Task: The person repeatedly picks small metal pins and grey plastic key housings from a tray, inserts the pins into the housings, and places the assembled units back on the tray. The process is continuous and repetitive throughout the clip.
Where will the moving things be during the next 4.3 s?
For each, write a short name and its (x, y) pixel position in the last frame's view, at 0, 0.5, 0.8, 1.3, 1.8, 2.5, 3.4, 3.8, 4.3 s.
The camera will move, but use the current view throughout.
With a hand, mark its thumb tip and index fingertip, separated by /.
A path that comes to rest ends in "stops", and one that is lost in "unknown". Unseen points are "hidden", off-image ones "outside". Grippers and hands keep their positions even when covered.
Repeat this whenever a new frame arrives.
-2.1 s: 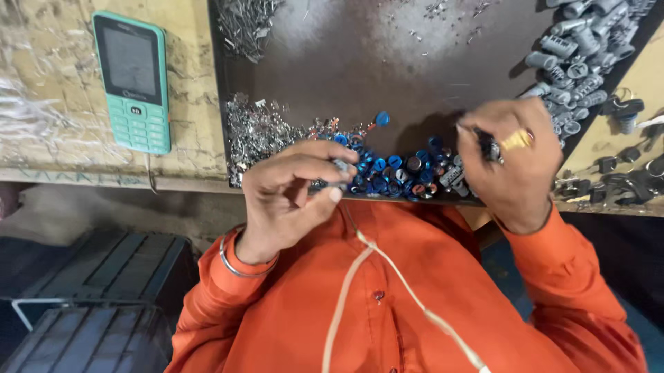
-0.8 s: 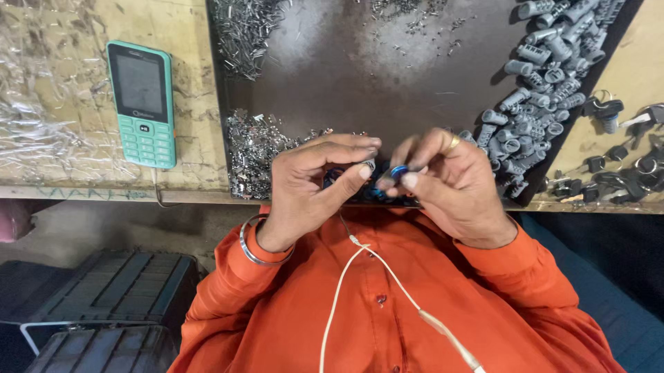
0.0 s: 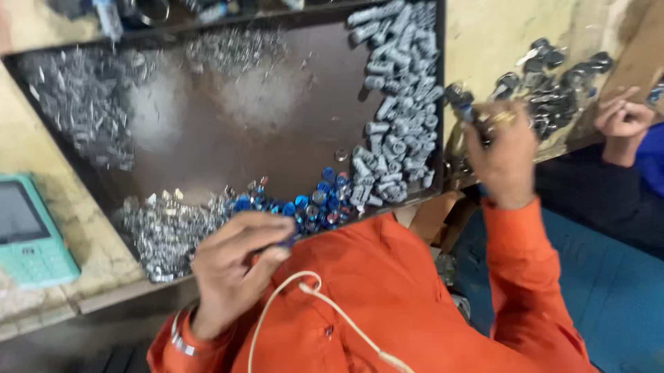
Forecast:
grey lock cylinder: (272, 246) (288, 227) (265, 228) hidden hidden hidden hidden hidden hidden
blue metal cap: (287, 241) (298, 224) (271, 225) hidden hidden hidden hidden hidden hidden
bunch of black-headed keys: (479, 124) (414, 174) (276, 230) hidden hidden hidden hidden hidden hidden
small metal shutter piece: hidden hidden hidden hidden (234, 217) (277, 222) (279, 217) (287, 215) (261, 229)
left hand: (291, 242)/(289, 224) (305, 226)/(294, 211) (281, 224)/(264, 206) (250, 243)/(227, 221) (243, 239)/(224, 221) (267, 231)/(268, 216) (270, 217)/(277, 217) (276, 220)/(282, 219) (252, 231)/(255, 232)
right hand: (470, 123)/(481, 99) (412, 138)/(429, 116) (317, 209)/(320, 198) (264, 163)/(266, 163) (250, 213)/(240, 199) (272, 107)/(272, 103) (309, 208)/(303, 200) (310, 213)/(299, 209) unknown

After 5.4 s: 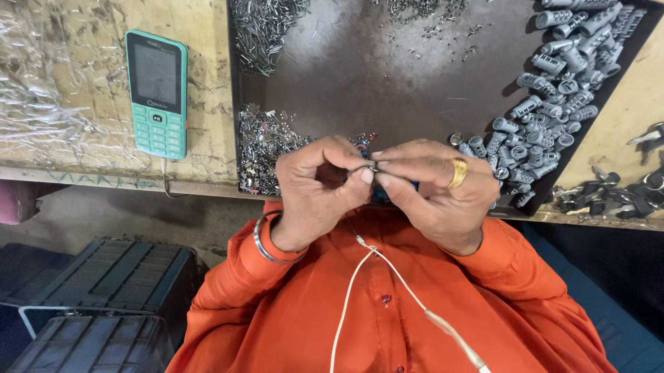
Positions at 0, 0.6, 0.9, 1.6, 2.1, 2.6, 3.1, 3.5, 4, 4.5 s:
small metal shutter piece: (372, 167) (375, 183) (398, 183) (389, 192) hidden hidden hidden hidden hidden hidden
grey lock cylinder: hidden hidden (426, 148) (397, 191) (385, 174) (349, 155) (362, 120) (368, 125) (383, 169) (372, 172)
left hand: (368, 169)/(361, 171) (375, 187)/(370, 185) (394, 184)/(390, 179) (384, 189)/(379, 184) (381, 184)/(376, 167) (344, 158)/(354, 147) (288, 137)/(374, 100) (319, 149)/(383, 107) (388, 176)/(390, 163) (383, 178)/(382, 166)
right hand: (390, 175)/(393, 165) (516, 71)/(543, 41) (426, 175)/(432, 162) (399, 195)/(400, 183) (417, 175)/(406, 171) (441, 140)/(448, 134) (359, 181)/(355, 164) (355, 175)/(355, 164) (408, 173)/(414, 165) (402, 180)/(408, 169)

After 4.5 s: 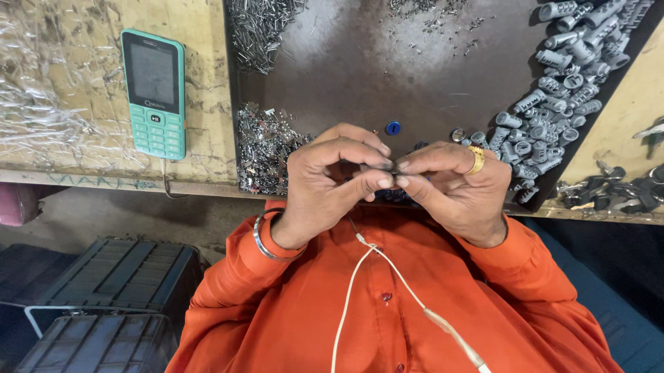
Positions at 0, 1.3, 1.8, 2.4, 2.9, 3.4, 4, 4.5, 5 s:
grey lock cylinder: (373, 169) (344, 196) (345, 200) (346, 205) (357, 147) (396, 179) (391, 193) (395, 183) (415, 166)
left hand: (385, 174)/(384, 163) (398, 206)/(391, 186) (403, 217)/(399, 193) (403, 221)/(396, 195) (356, 182)/(369, 135) (389, 186)/(392, 163) (386, 199)/(379, 181) (397, 196)/(385, 190) (404, 178)/(405, 155)
right hand: (404, 177)/(410, 165) (413, 191)/(406, 190) (409, 203)/(408, 201) (408, 212)/(403, 205) (408, 190)/(402, 190) (443, 174)/(431, 174) (412, 192)/(411, 193) (415, 186)/(414, 177) (424, 172)/(428, 169)

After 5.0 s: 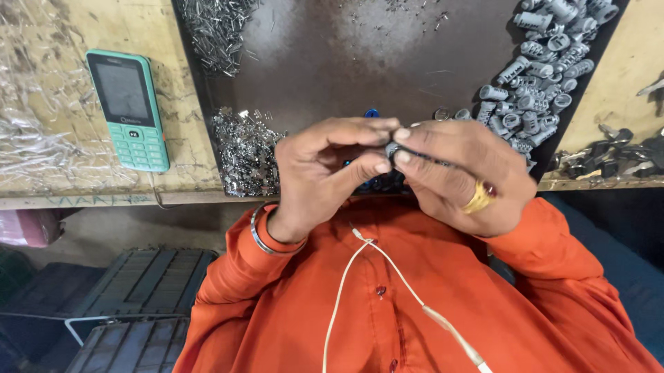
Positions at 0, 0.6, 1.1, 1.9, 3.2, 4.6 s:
grey lock cylinder: (392, 151) (342, 151) (373, 184) (385, 180) hidden hidden
blue metal cap: (371, 114) (370, 132) (384, 186) (403, 180) hidden hidden
left hand: (384, 164)/(381, 141) (339, 163)/(342, 145) (383, 192)/(388, 168) (409, 185)/(406, 164) (257, 157)/(267, 161) (344, 176)/(350, 162)
right hand: (403, 156)/(402, 153) (372, 137)/(377, 116) (401, 193)/(415, 178) (518, 161)/(526, 148) (328, 109)/(315, 83) (385, 159)/(386, 158)

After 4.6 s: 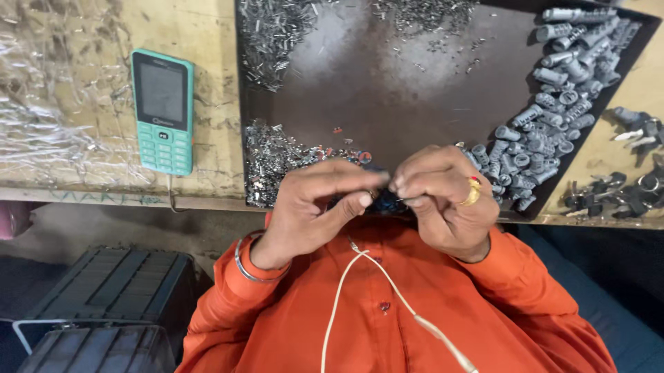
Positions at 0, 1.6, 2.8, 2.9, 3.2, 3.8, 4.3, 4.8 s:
small metal shutter piece: (372, 194) (355, 175) (368, 216) (365, 206) (403, 201) (401, 207) hidden hidden
grey lock cylinder: hidden hidden hidden hidden (428, 173) (414, 209) (403, 196) (338, 175)
left hand: (366, 199)/(373, 186) (351, 176)/(343, 172) (363, 217)/(359, 216) (371, 207)/(367, 205) (401, 200)/(395, 196) (397, 214)/(390, 208) (395, 191)/(392, 183) (342, 187)/(341, 169)
right hand: (407, 187)/(409, 187) (308, 42)/(323, 38) (453, 159)/(455, 134) (500, 140)/(512, 115) (430, 170)/(427, 152) (420, 211)/(418, 199) (405, 204)/(409, 192) (395, 180)/(388, 172)

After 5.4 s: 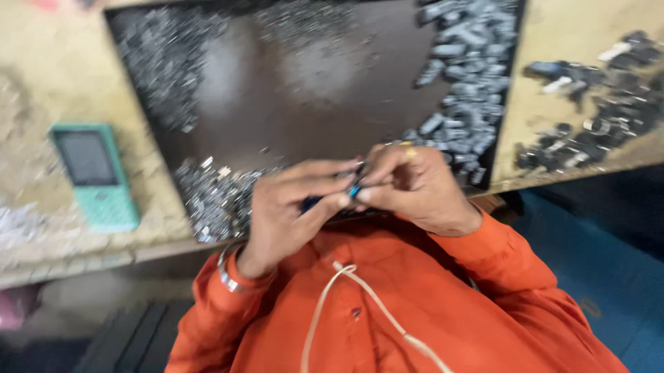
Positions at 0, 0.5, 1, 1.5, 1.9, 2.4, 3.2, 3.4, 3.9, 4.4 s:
grey lock cylinder: (342, 191) (334, 213) (318, 191) (324, 201) hidden hidden hidden hidden hidden hidden
blue metal cap: (355, 192) (346, 213) (328, 192) (339, 192) hidden hidden hidden hidden hidden hidden
bunch of black-headed keys: (576, 79) (570, 83) (354, 194) (363, 195) hidden hidden hidden hidden hidden hidden
left hand: (345, 198)/(349, 180) (336, 217)/(342, 200) (331, 195)/(323, 174) (350, 204)/(326, 170) (292, 204)/(287, 203) (279, 198)/(263, 179) (291, 208)/(296, 190) (261, 206)/(248, 187) (257, 201)/(254, 188) (262, 202)/(256, 186)
right hand: (372, 196)/(378, 190) (566, 98)/(573, 89) (368, 201)/(359, 186) (351, 193)/(355, 175) (326, 116)/(314, 102) (287, 177)/(280, 169) (339, 80)/(342, 74) (354, 81)/(361, 76) (226, 114)/(233, 101) (291, 130)/(283, 119)

